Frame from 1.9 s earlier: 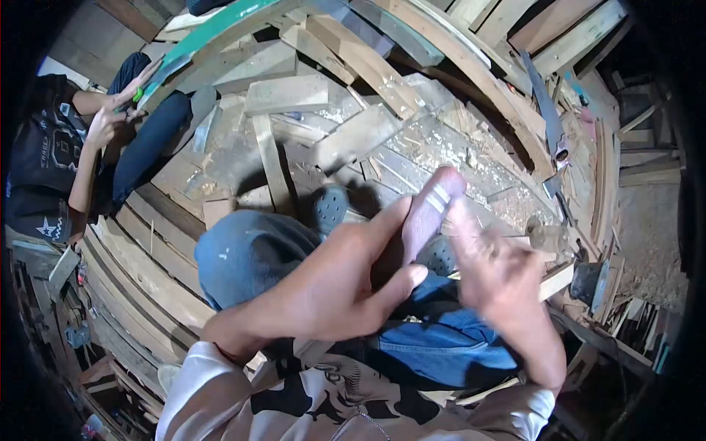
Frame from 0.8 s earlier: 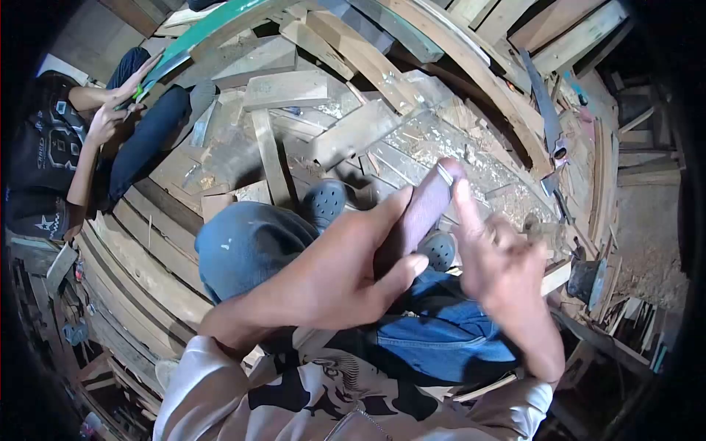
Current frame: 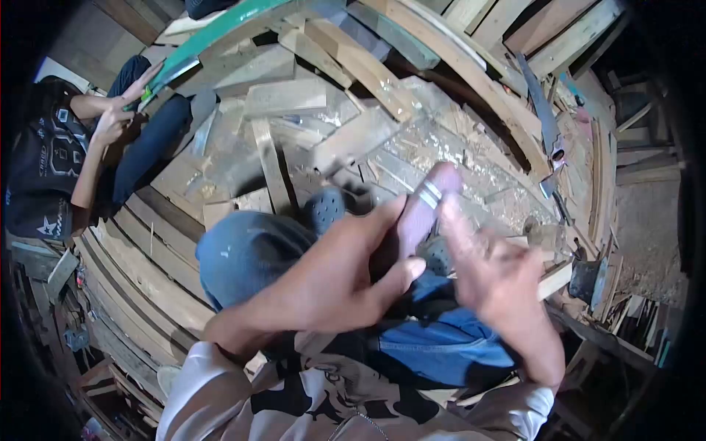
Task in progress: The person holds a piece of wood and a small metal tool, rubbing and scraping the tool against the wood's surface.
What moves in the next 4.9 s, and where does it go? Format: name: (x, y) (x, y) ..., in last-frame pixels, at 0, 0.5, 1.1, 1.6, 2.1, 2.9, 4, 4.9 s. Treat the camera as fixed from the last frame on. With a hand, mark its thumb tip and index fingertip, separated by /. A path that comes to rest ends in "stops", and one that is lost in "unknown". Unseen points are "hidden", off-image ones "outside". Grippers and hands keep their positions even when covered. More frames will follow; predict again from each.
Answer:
pinkish-purple sharpening block: (422, 211) (422, 212) (424, 217) (442, 215) (443, 223) (444, 226) (440, 227) (432, 215)
thin metal tool with wooden handle: (435, 196) (451, 177) (446, 188) (504, 227) (493, 235) (478, 239) (458, 208) (448, 196)
left hand: (412, 278)/(415, 212) (413, 270)/(415, 204) (414, 279)/(411, 219) (439, 265)/(438, 189) (441, 274)/(436, 193) (440, 275)/(431, 200) (435, 273)/(431, 203) (436, 262)/(440, 178)
right hand: (448, 274)/(427, 232) (458, 270)/(435, 220) (471, 247)/(445, 201) (486, 254)/(516, 180) (475, 272)/(509, 188) (469, 277)/(494, 203) (461, 272)/(459, 211) (464, 260)/(452, 206)

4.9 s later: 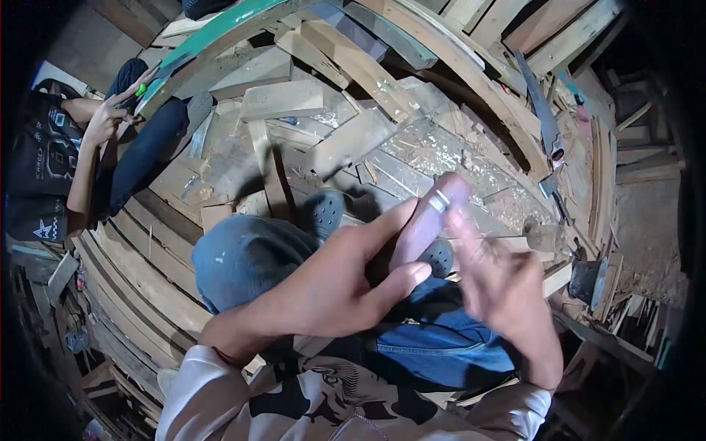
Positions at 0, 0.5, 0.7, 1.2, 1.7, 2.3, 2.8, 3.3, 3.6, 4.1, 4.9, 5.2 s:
thin metal tool with wooden handle: (443, 203) (468, 188) (499, 185) (467, 261) (474, 263) (465, 265) (446, 233) (444, 229) (448, 229) (450, 232) (461, 258) (445, 234)
left hand: (430, 272)/(434, 186) (420, 286)/(423, 207) (419, 279)/(415, 201) (425, 279)/(421, 203) (423, 283)/(426, 200) (421, 287)/(422, 206) (421, 285)/(419, 204) (416, 285)/(419, 202) (419, 285)/(421, 202) (417, 288)/(419, 207) (417, 287)/(419, 207) (419, 287)/(420, 201)
right hand: (461, 267)/(448, 214) (473, 256)/(473, 197) (486, 247)/(499, 185) (465, 298)/(447, 235) (480, 298)/(449, 232) (458, 302)/(448, 236) (445, 289)/(446, 232) (443, 288)/(445, 231) (455, 286)/(452, 230) (455, 290)/(453, 233) (452, 293)/(459, 231) (446, 293)/(447, 232)

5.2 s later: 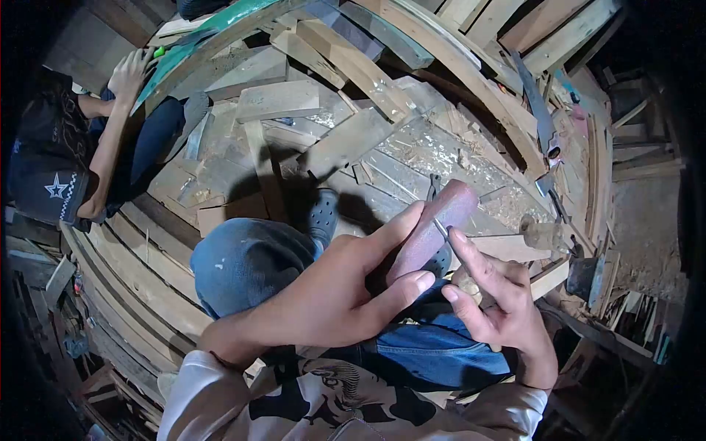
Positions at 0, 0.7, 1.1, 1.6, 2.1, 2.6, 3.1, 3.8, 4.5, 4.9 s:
pinkish-purple sharpening block: (431, 232) (426, 222) (424, 214) (424, 220) (421, 223) (424, 218) (430, 221) (423, 222) (431, 224) (418, 203)
thin metal tool with wooden handle: (446, 234) (422, 229) (427, 208) (411, 236) (422, 216) (452, 180) (412, 235) (447, 185) (460, 185) (507, 241)
left hand: (422, 287)/(421, 201) (417, 277)/(418, 201) (419, 270)/(418, 190) (409, 276)/(415, 197) (416, 280)/(420, 199) (421, 285)/(415, 210) (416, 281)/(420, 200) (415, 285)/(413, 206) (417, 289)/(417, 215) (431, 256)/(420, 181)
right hand: (448, 292)/(448, 232) (462, 275)/(424, 237) (467, 261)/(434, 219) (452, 280)/(410, 246) (458, 263)/(427, 224) (476, 239)/(457, 190) (458, 276)/(418, 240) (468, 249)/(449, 203) (487, 234)/(469, 190) (485, 269)/(492, 197)

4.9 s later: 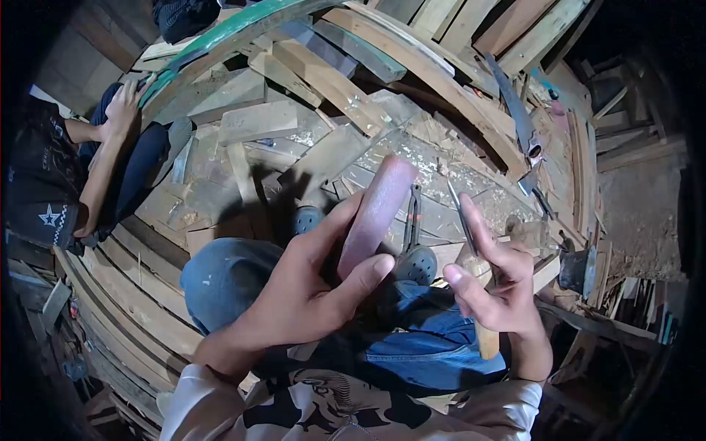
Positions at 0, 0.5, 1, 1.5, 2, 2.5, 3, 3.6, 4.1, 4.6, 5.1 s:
pinkish-purple sharpening block: (376, 216) (385, 222) (389, 228) (397, 233) (411, 233) (399, 230) (386, 240) stops
thin metal tool with wooden handle: (471, 245) (471, 276) (458, 272) (430, 237) (474, 261) (458, 262) (431, 239) (422, 240) (422, 245) (425, 248) (419, 244)
left hand: (391, 265)/(379, 195) (400, 277)/(388, 193) (397, 284)/(382, 204) (402, 288)/(387, 210) (400, 298)/(384, 191) (398, 275)/(384, 202) (384, 287)/(372, 213) (380, 288)/(366, 215) (384, 284)/(369, 212) (383, 290)/(369, 214) (379, 285)/(366, 214)
right hand: (451, 274)/(452, 204) (452, 314)/(446, 237) (450, 300)/(440, 237) (437, 292)/(434, 230) (468, 293)/(488, 234) (451, 287)/(460, 219) (427, 275)/(438, 225) (427, 270)/(432, 237) (411, 278)/(426, 213) (418, 281)/(432, 216) (417, 274)/(428, 211)

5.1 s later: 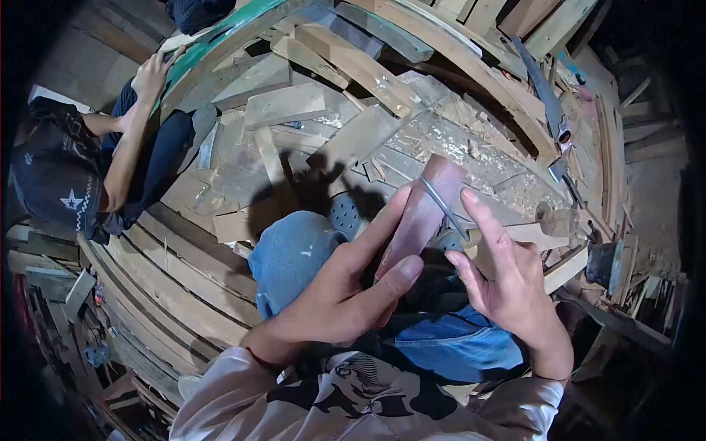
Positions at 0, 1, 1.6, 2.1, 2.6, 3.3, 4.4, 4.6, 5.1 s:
pinkish-purple sharpening block: (421, 216) (415, 215) (408, 220) (400, 220) (395, 236) (398, 223) (392, 214) (392, 214) (391, 221)
thin metal tool with wooden handle: (456, 224) (415, 221) (408, 220) (407, 193) (377, 253) (412, 186) (411, 182) (411, 185) (397, 208)
left hand: (414, 266)/(401, 191) (410, 261)/(398, 197) (405, 272)/(390, 197) (401, 282)/(386, 203) (392, 298)/(389, 211) (405, 282)/(400, 212) (401, 284)/(401, 236) (399, 283)/(398, 226) (397, 283)/(397, 228)
right hand: (452, 256)/(467, 188) (452, 279)/(421, 231) (461, 275)/(411, 235) (464, 260)/(425, 212) (432, 290)/(381, 269) (467, 255)/(426, 203) (472, 248)/(429, 195) (475, 255)/(429, 200) (460, 271)/(412, 227)

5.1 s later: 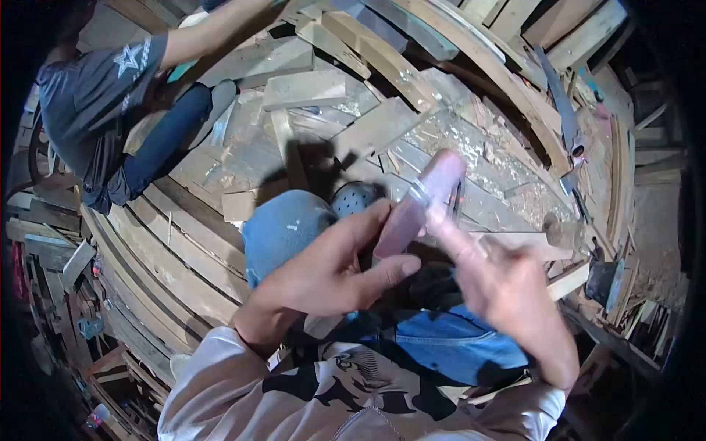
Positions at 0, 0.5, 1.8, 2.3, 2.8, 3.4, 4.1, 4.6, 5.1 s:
thin metal tool with wooden handle: (421, 195) (414, 215) (403, 220) (428, 186) (439, 173) (429, 176) (448, 146) (465, 248) (441, 200)
left hand: (420, 268)/(421, 215) (421, 271)/(422, 222) (431, 272)/(430, 219) (425, 274)/(420, 236) (424, 275)/(424, 232) (423, 271)/(422, 229) (433, 269)/(427, 224) (424, 276)/(424, 225) (422, 285)/(422, 218)
right hand: (476, 265)/(436, 215) (471, 271)/(428, 226) (467, 275)/(423, 231) (479, 250)/(441, 195) (478, 249)/(448, 189) (471, 247)/(438, 194) (491, 232)/(462, 171) (466, 272)/(424, 220) (474, 256)/(439, 205)

